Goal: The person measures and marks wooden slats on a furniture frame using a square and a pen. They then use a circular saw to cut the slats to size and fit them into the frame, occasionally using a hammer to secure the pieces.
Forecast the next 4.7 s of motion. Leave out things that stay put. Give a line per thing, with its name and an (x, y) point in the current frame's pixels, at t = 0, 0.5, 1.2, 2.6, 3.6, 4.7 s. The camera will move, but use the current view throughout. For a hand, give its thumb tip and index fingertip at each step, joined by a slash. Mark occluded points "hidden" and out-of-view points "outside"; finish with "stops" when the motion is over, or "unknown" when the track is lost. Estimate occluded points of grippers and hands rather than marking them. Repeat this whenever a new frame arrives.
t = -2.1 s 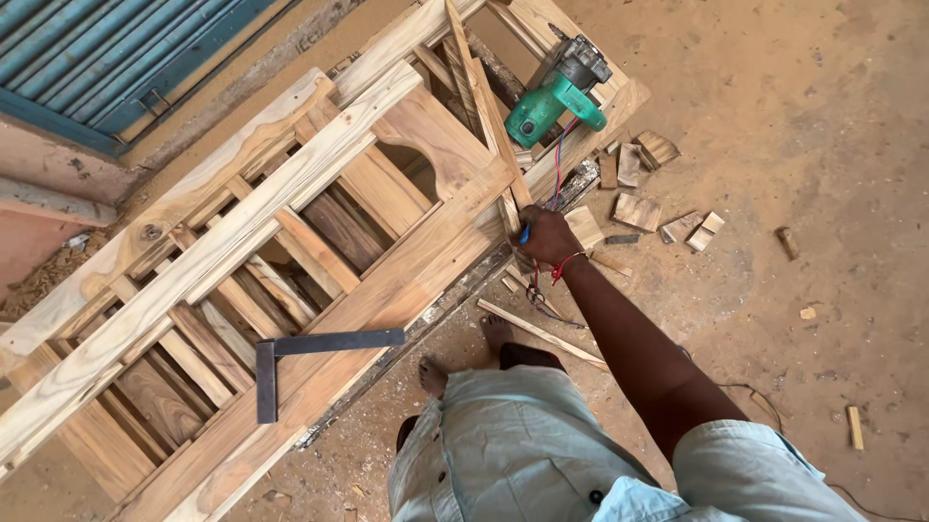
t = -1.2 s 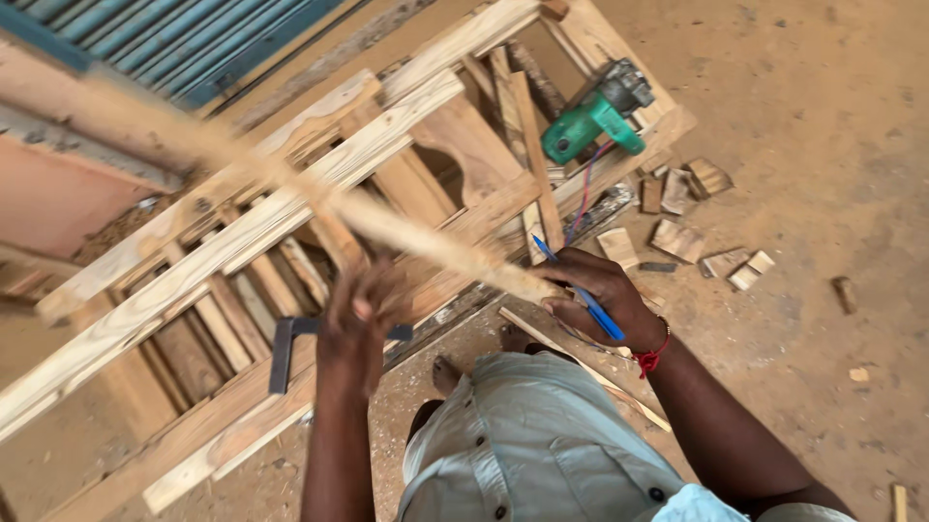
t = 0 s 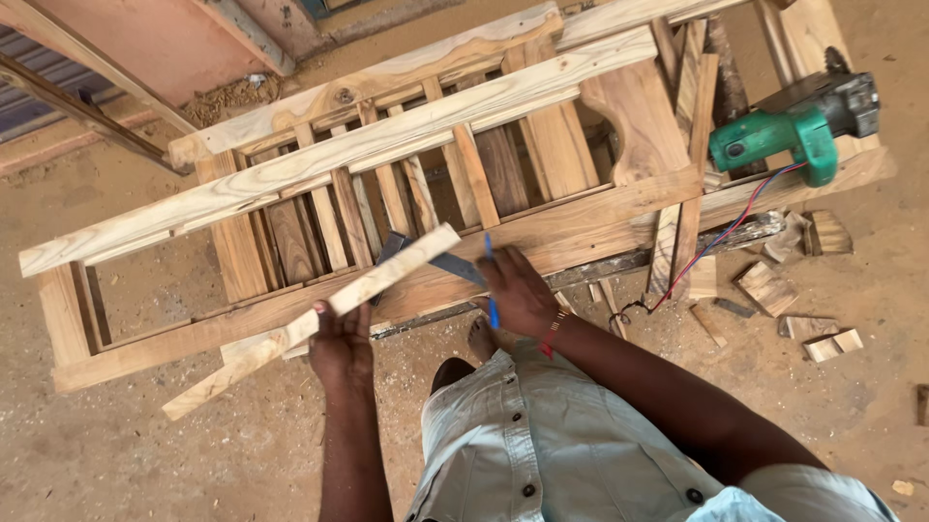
pale wooden slat: (311, 322) (350, 299) (399, 291) (410, 275) (413, 247) (437, 228)
black metal try square: (433, 257) (539, 265) (572, 270) (553, 254) (394, 77) (377, 102)
blue pen: (491, 287) (598, 332) (595, 356) (594, 292) (654, 326) hidden
left hand: (318, 305)/(331, 299) (354, 288)/(363, 286) (431, 284)/(425, 297) (520, 267)/(509, 220) (362, 95)/(360, 114) (467, 240)/(471, 212)
right hand: (478, 300)/(479, 262) (588, 325)/(595, 291) (572, 351)/(591, 319) (575, 286)/(570, 275) (627, 316)/(626, 302) (908, 482)/outside

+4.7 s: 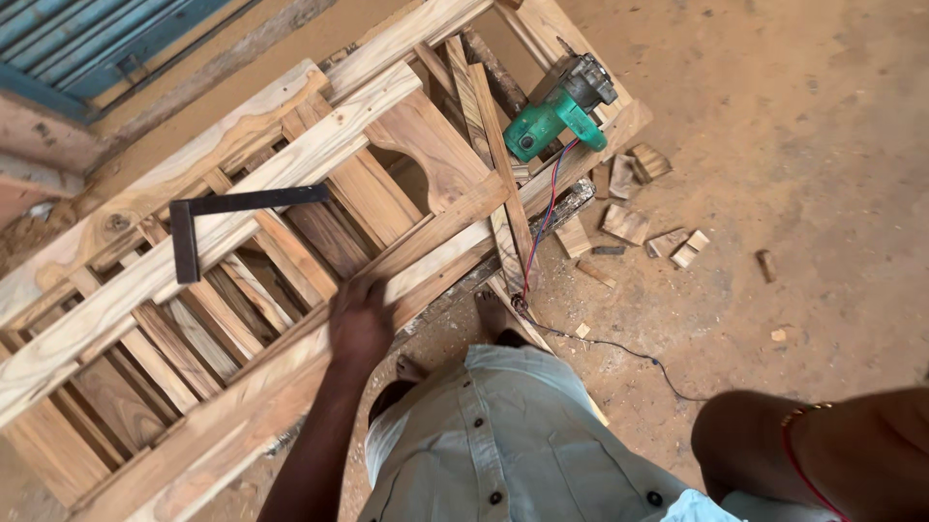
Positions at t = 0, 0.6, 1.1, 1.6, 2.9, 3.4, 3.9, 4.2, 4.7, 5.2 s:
pale wooden slat: (360, 307) (409, 286) (436, 284) (426, 287) (437, 280) (436, 278) (425, 290) (394, 271) stops
blue pen: hidden hidden (537, 256) (462, 244) (507, 220) (511, 215) (492, 211) (530, 147) (548, 133) (549, 121)
green circular saw: (562, 109) (562, 109) (562, 109) (579, 142) (668, 183) (675, 183) (695, 200) (648, 210) (629, 192) (633, 166)
left hand: (394, 305)/(384, 278) (450, 266)/(440, 240) (537, 269)/(519, 237) (495, 244)/(478, 217) (531, 230)/(522, 207) (535, 226)/(528, 200) (530, 203)/(518, 186) (563, 142)/(545, 136) (565, 150)/(548, 145) (571, 147)/(560, 135)
right hand: (841, 362)/(856, 325) (921, 272)/outside (577, 272)/(580, 256) (621, 166)/(603, 172) (707, 168)/(711, 153) (714, 170)/(716, 152) (755, 199)/(753, 174) (695, 228)/(697, 202) (640, 222)/(645, 201) (622, 202)/(628, 186)

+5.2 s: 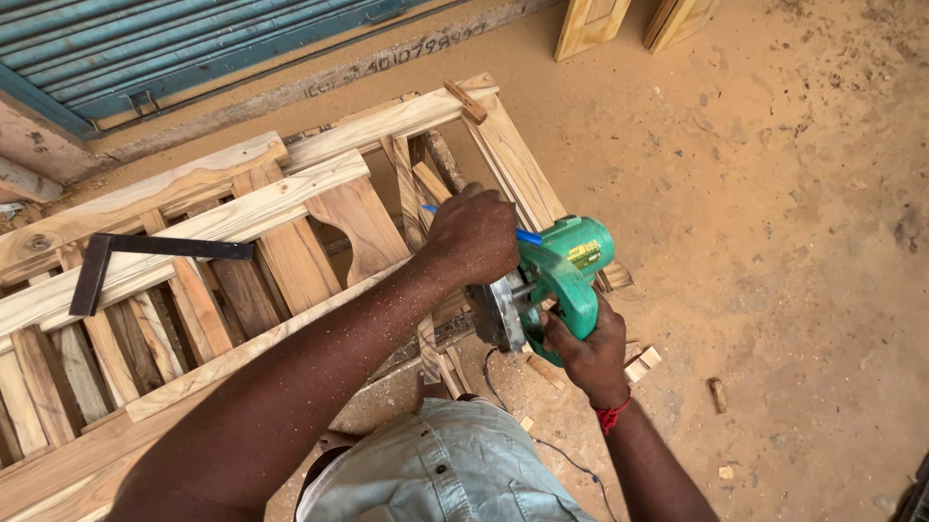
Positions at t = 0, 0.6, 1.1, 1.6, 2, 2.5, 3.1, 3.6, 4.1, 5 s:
pale wooden slat: (302, 322) (302, 322) (279, 334) (291, 332) (302, 327) (306, 327) (314, 327) stops
blue pen: (486, 225) (386, 233) (386, 291) (397, 290) (400, 292) (406, 292) (413, 291) (411, 293) (411, 294) (404, 297)
green circular saw: (541, 283) (555, 284) (517, 283) (514, 272) (516, 275) (520, 275) (527, 270) (523, 271) (522, 269) (508, 252)
left hand: (503, 253)/(496, 239) (400, 251)/(386, 241) (407, 306)/(402, 281) (419, 307)/(412, 288) (426, 305)/(416, 285) (426, 308)/(420, 288) (434, 307)/(426, 288) (433, 307)/(425, 283) (432, 308)/(425, 282) (423, 309)/(419, 285)
right hand: (546, 317)/(556, 302) (586, 300)/(589, 286) (560, 281)/(562, 264) (555, 264)/(557, 249) (557, 267)/(559, 251) (558, 267)/(563, 253) (565, 262)/(568, 247) (564, 262)/(565, 248) (563, 261)/(564, 247) (545, 242)/(547, 228)

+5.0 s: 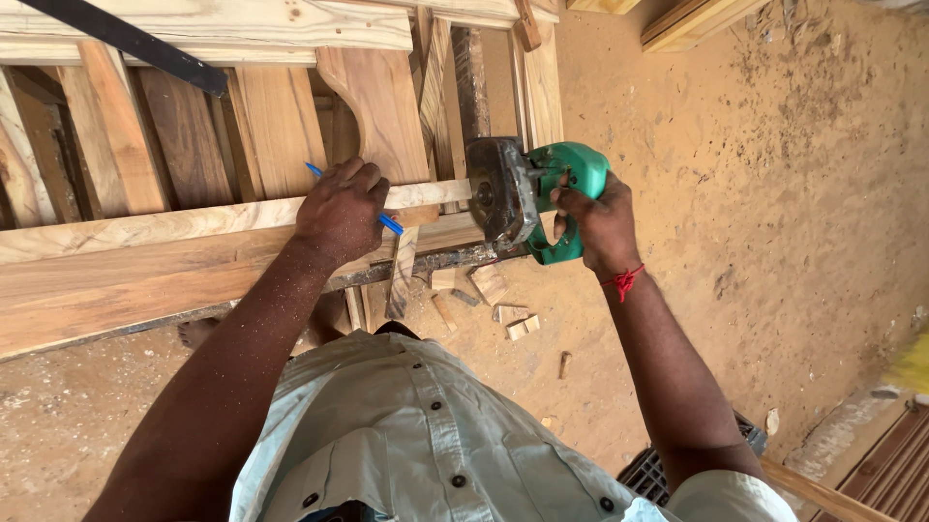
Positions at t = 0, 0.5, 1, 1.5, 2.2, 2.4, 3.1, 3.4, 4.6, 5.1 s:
pale wooden slat: (239, 218) (230, 214) (216, 208) (282, 187) (284, 186) (281, 186) (298, 170) (231, 175) outside outside
blue pen: (356, 199) (350, 196) (302, 186) (282, 188) (283, 201) (285, 205) (426, 230) (444, 217) (314, 294) (324, 293)
green circular saw: (534, 196) (556, 194) (546, 150) (505, 124) (500, 126) (494, 127) (550, 158) stops
left hand: (377, 219)/(379, 188) (370, 222)/(377, 182) (330, 205)/(336, 167) (324, 210)/(315, 153) (332, 217)/(311, 170) (340, 214)/(313, 168) (450, 241)/(429, 208) (219, 199)/(188, 157) outside outside
right hand: (560, 193)/(565, 178) (587, 195)/(587, 180) (566, 180)/(563, 181) (502, 161)/(496, 168) (500, 161)/(489, 150) (495, 164)/(475, 155) (407, 260)/(413, 265) (421, 238)/(415, 232) (298, 329)/(294, 319) (305, 326)/(304, 318)

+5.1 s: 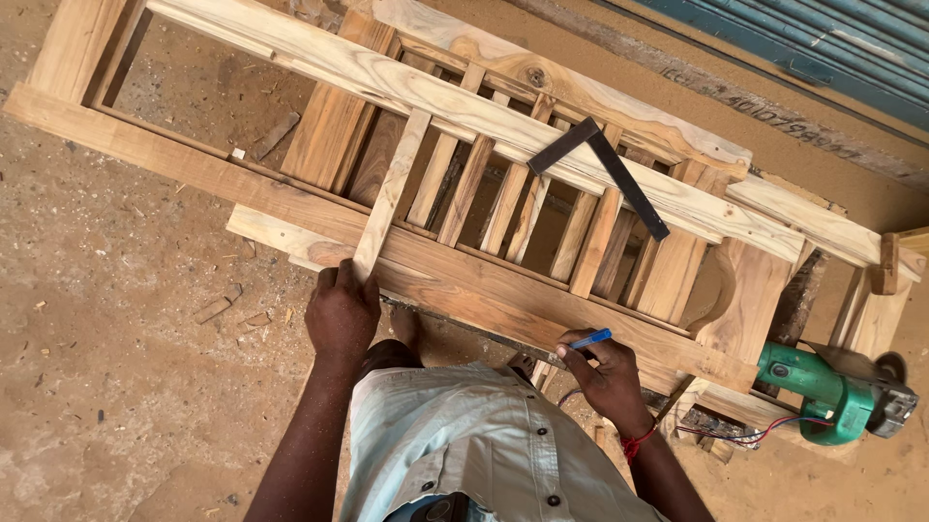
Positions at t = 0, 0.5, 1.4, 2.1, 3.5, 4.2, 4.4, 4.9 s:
pale wooden slat: (385, 213) (389, 214) (397, 231) (405, 237) (405, 240) (540, 216) (601, 262) (569, 280)
black metal try square: (608, 157) (608, 157) (608, 157) (608, 157) (608, 157) (608, 157) (608, 157) (586, 129)
blue pen: (586, 341) (584, 343) (539, 308) (456, 273) (450, 279) (644, 319) (745, 300) (606, 172)
left hand: (374, 278)/(351, 264) (378, 279)/(355, 262) (386, 296)/(363, 278) (389, 305)/(365, 288) (386, 311)/(363, 295) (460, 294)/(462, 275) (507, 302)/(518, 272) (557, 300)/(571, 280)
right hand: (560, 349)/(561, 345) (559, 352)/(559, 348) (514, 298)/(503, 295) (432, 265)/(428, 263) (425, 271)/(422, 266) (603, 293)/(611, 276) (709, 269)/(719, 254) (589, 191)/(611, 154)

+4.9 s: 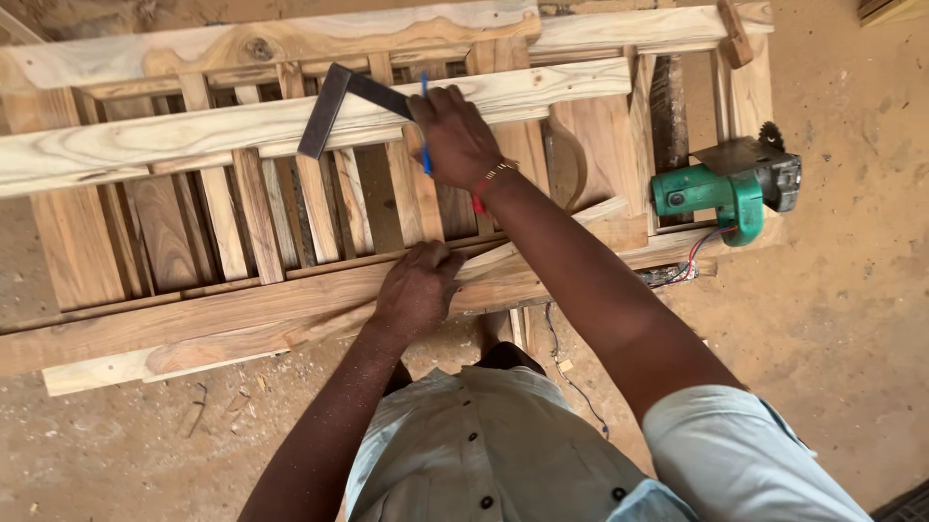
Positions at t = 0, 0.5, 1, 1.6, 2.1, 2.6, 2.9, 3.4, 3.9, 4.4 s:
pale wooden slat: (459, 271) (451, 249) (492, 219) (507, 233) (512, 231) (505, 227) (500, 227) (494, 231) (468, 232) (462, 225)
black metal try square: (373, 93) (407, 90) (523, 248) (535, 264) (538, 264) (531, 259) (527, 258) (524, 256) (498, 242) (233, 224)
blue pen: (425, 125) (449, 105) (559, 306) (594, 277) (574, 274) (565, 269) (567, 274) (564, 255) (577, 275) (617, 242)
left hand: (460, 289)/(461, 259) (430, 254)/(435, 239) (491, 249)/(486, 225) (504, 270)/(502, 242) (508, 269)/(507, 243) (500, 265)/(497, 237) (495, 263)/(492, 235) (490, 258)/(487, 231) (465, 239)/(458, 212) (207, 257)/(192, 258)
right hand: (422, 153)/(418, 103) (441, 127)/(441, 88) (528, 300)/(546, 282) (579, 268)/(572, 265) (557, 272)/(557, 252) (547, 261)/(548, 245) (545, 262)/(544, 247) (545, 249)/(542, 229) (554, 271)/(547, 251) (586, 257)/(581, 242)

